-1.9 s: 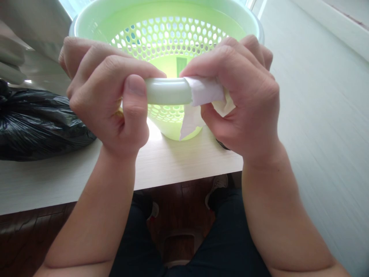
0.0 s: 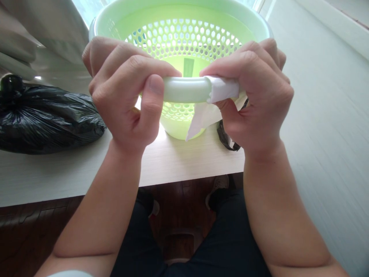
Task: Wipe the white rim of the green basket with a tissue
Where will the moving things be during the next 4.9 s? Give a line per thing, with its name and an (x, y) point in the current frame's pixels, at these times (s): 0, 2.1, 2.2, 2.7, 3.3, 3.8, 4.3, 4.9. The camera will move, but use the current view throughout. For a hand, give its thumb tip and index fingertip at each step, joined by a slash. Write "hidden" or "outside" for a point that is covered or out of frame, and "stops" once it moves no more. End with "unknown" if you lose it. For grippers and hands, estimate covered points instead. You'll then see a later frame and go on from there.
green plastic basket with white rim: (182, 59) (193, 54) (191, 38) (184, 51) (185, 55) (184, 56) stops
white tissue: (218, 97) (200, 95) (194, 97) (186, 97) (196, 97) (199, 97) stops
left hand: (157, 82)/(176, 82) (162, 45)/(192, 48) (173, 66)/(197, 63) (161, 72)/(186, 71) (163, 76)/(185, 77) (164, 77)/(184, 75) (162, 79)/(184, 79) (163, 78)/(184, 76)
right hand: (215, 88)/(203, 84) (211, 90)/(188, 85) (209, 89)/(182, 83) (200, 90)/(175, 81) (194, 88)/(185, 81) (203, 88)/(182, 76) (205, 88)/(187, 79) (205, 84)/(188, 81)

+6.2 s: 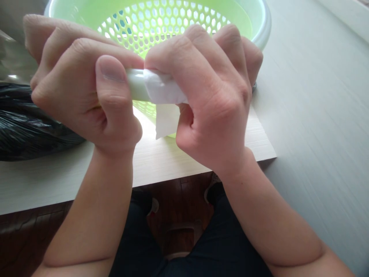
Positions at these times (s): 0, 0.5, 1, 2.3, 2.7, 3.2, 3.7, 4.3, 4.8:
green plastic basket with white rim: (157, 38) (151, 50) (146, 56) (141, 57) (144, 58) (148, 57) (146, 58) (144, 59) (142, 61)
white tissue: (165, 95) (173, 95) (177, 98) (185, 96) (185, 97) (184, 97) (183, 97) (192, 95) (196, 94)
left hand: (108, 65)/(145, 75) (113, 70)/(146, 71) (113, 73)/(148, 75) (116, 77)/(149, 79) (113, 74)/(148, 78) (111, 75)/(144, 78) (108, 75)/(141, 79) stops
right hand: (188, 79)/(144, 73) (184, 87)/(161, 81) (168, 91)/(163, 83) (179, 100)/(166, 85) (184, 96)/(163, 87) (188, 98)/(165, 88) (180, 93)/(165, 88) (185, 95)/(178, 88) (187, 95)/(182, 86)

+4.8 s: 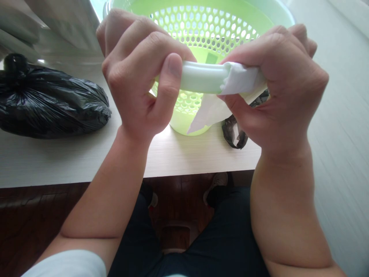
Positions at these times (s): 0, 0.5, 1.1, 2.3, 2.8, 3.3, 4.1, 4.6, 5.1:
green plastic basket with white rim: (199, 50) (199, 50) (199, 50) (202, 53) (202, 50) (209, 46) (212, 39) (211, 43) (209, 44)
white tissue: (235, 87) (237, 87) (238, 87) (231, 90) (225, 93) (222, 89) (218, 88) (228, 87) (231, 86)
left hand: (173, 59)/(189, 68) (168, 61)/(189, 67) (171, 61)/(187, 68) (163, 58)/(181, 67) (163, 41)/(181, 71) unknown
right hand: (227, 87)/(223, 79) (238, 80)/(224, 77) (235, 85)/(221, 77) (240, 106)/(220, 86) (234, 101)/(222, 92) (227, 95)/(216, 90) (229, 91)/(210, 78) (227, 90)/(219, 83) (226, 87)/(220, 83)

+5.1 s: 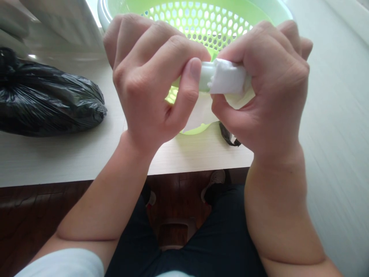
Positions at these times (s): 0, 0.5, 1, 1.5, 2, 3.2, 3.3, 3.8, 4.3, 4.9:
green plastic basket with white rim: (202, 42) (204, 44) (201, 43) (201, 44) (201, 43) (207, 47) stops
left hand: (197, 72)/(204, 68) (195, 73)/(197, 70) (190, 68)/(202, 69) (193, 73)/(199, 69) (195, 73)/(198, 68) (182, 63)/(198, 67) (182, 61)/(198, 66) stops

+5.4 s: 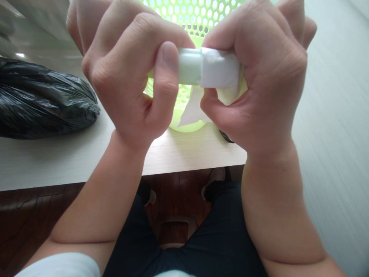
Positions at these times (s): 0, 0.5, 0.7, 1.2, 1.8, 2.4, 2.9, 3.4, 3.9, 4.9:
green plastic basket with white rim: (195, 32) (194, 33) (195, 34) (194, 34) (194, 34) (194, 35) (194, 35) (194, 36) (194, 36) (177, 30)
white tissue: (217, 77) (219, 76) (219, 76) (221, 75) (222, 74) (223, 73) (224, 72) (224, 72) (224, 72) (227, 80)
left hand: (166, 50)/(186, 57) (165, 49)/(187, 58) (166, 51)/(185, 57) (165, 52)/(186, 54) (162, 54)/(186, 53) (162, 49)/(185, 54) (159, 54)/(185, 54) (162, 54)/(184, 55) stops
right hand: (208, 78)/(208, 74) (221, 84)/(205, 74) (225, 85)/(205, 72) (225, 81)/(205, 65) (230, 76)/(204, 61) (232, 71)/(206, 66) (240, 79)/(205, 66) (236, 56)/(205, 66) (236, 68)/(205, 64) (221, 91)/(213, 71)

